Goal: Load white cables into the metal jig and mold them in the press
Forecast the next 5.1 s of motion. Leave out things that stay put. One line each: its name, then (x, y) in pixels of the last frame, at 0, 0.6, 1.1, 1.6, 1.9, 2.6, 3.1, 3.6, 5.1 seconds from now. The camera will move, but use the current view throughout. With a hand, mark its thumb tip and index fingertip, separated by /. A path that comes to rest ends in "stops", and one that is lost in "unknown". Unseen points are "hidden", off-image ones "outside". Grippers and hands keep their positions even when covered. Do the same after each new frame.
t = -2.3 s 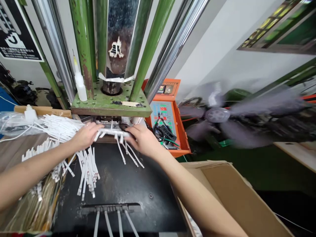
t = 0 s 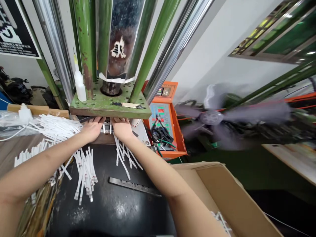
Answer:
slotted metal jig bar: (135, 186) (135, 186) (135, 186) (135, 186) (132, 193) (103, 220) (103, 220) (119, 215) (119, 210)
set of short white cables: (107, 127) (108, 135) stops
set of short white cables: hidden hidden hidden hidden hidden (89, 173) (111, 195) (120, 229) (121, 227)
left hand: (108, 127)/(108, 120) outside (61, 232)/outside outside (81, 209)/(78, 194) (83, 205)/(82, 188) (107, 215)/(111, 211) (105, 222)/(116, 220) (99, 217)/(104, 213)
right hand: (115, 124)/(108, 119) outside (152, 229)/outside outside (141, 205)/(141, 194) (79, 200)/(84, 202) (132, 213)/(129, 214) (133, 211)/(123, 216) (126, 201)/(126, 203)

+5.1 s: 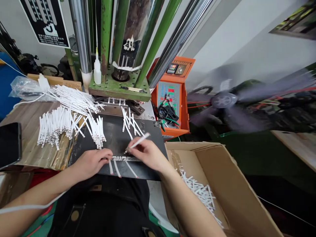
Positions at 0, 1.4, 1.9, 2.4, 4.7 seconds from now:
slotted metal jig bar: (121, 159) (113, 162) (113, 162) (113, 162) (115, 92)
slotted metal jig bar: hidden hidden hidden (115, 98) (138, 152)
set of short white cables: (117, 101) (117, 101) (116, 102) (115, 103) (126, 123)
set of short white cables: (122, 169) (115, 171) (115, 171) (115, 171) (115, 97)
left hand: (106, 158)/(110, 157) (97, 111)/(97, 102) unknown
right hand: (128, 148)/(128, 150) (127, 96)/(124, 93) unknown

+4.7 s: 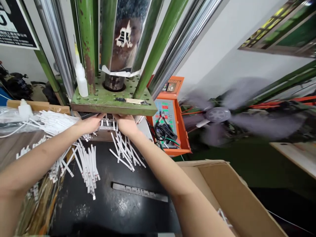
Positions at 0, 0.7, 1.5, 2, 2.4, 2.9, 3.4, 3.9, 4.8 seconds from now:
slotted metal jig bar: (109, 118) (109, 130) stops
slotted metal jig bar: (140, 192) (140, 192) (140, 192) (140, 192) (121, 208) (116, 211) (116, 211) (116, 211) (122, 206)
set of short white cables: (109, 122) (110, 130) stops
set of short white cables: hidden hidden hidden hidden hidden (91, 164) (109, 171) (90, 167) outside
right hand: (118, 117)/(113, 111) outside (150, 219)/(148, 208) (154, 224)/(147, 217) (129, 208)/(126, 204) (98, 170)/(97, 168) (108, 191)/(116, 189) (132, 210)/(129, 211) (141, 219)/(131, 218)

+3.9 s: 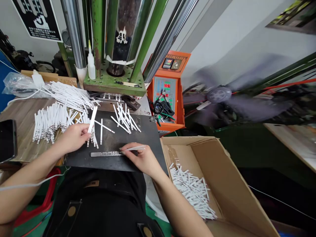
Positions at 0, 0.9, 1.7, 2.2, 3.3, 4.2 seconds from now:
slotted metal jig bar: (109, 82) (109, 82) (109, 82) (109, 82) (109, 82) (116, 89)
set of short white cables: (93, 120) (122, 164) (119, 162) (118, 165) stops
left hand: (94, 136)/(91, 137) (110, 153)/(115, 155) (105, 154)/(105, 157) (86, 135)/(93, 131) (87, 139)/(94, 125) (103, 96)/(107, 94)
right hand: (124, 149)/(122, 151) (130, 155)/(123, 154) (130, 154)/(126, 150) (106, 142)/(101, 133) (103, 136)/(98, 122) (126, 96)/(125, 95)

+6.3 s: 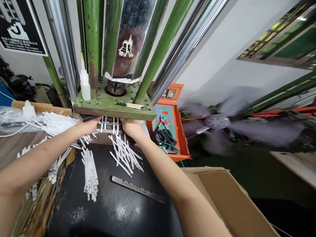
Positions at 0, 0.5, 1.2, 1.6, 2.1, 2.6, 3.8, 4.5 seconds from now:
slotted metal jig bar: (138, 189) (138, 189) (138, 189) (138, 189) (134, 193) (121, 221) stops
set of short white cables: (110, 124) (110, 128) (113, 140) stops
set of short white cables: hidden hidden hidden hidden hidden (82, 181) (124, 220) (126, 233)
right hand: (122, 118)/(118, 113) (127, 140)/(115, 130) (149, 225)/(148, 224) (147, 230)/(145, 226) (143, 200)/(140, 196) (87, 187)/(93, 171) (132, 217)/(129, 223) (145, 235)/outside

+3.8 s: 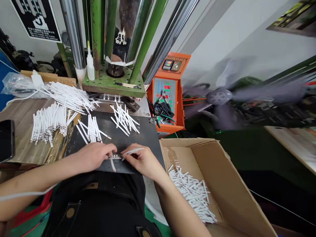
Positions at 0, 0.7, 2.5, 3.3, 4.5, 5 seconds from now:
slotted metal jig bar: (111, 85) (111, 85) (111, 85) (111, 85) (111, 88) (128, 140)
set of short white cables: (112, 98) (112, 98) (112, 98) (112, 98) (111, 91) (161, 105)
left hand: (106, 153)/(113, 152) (100, 142)/(104, 143) (99, 139)/(101, 140) (97, 159)/(103, 154) unknown
right hand: (124, 154)/(121, 157) (132, 163)/(127, 165) (143, 201)/(139, 194) (130, 156)/(127, 159) (126, 94)/(125, 93) (144, 107)/(139, 114)

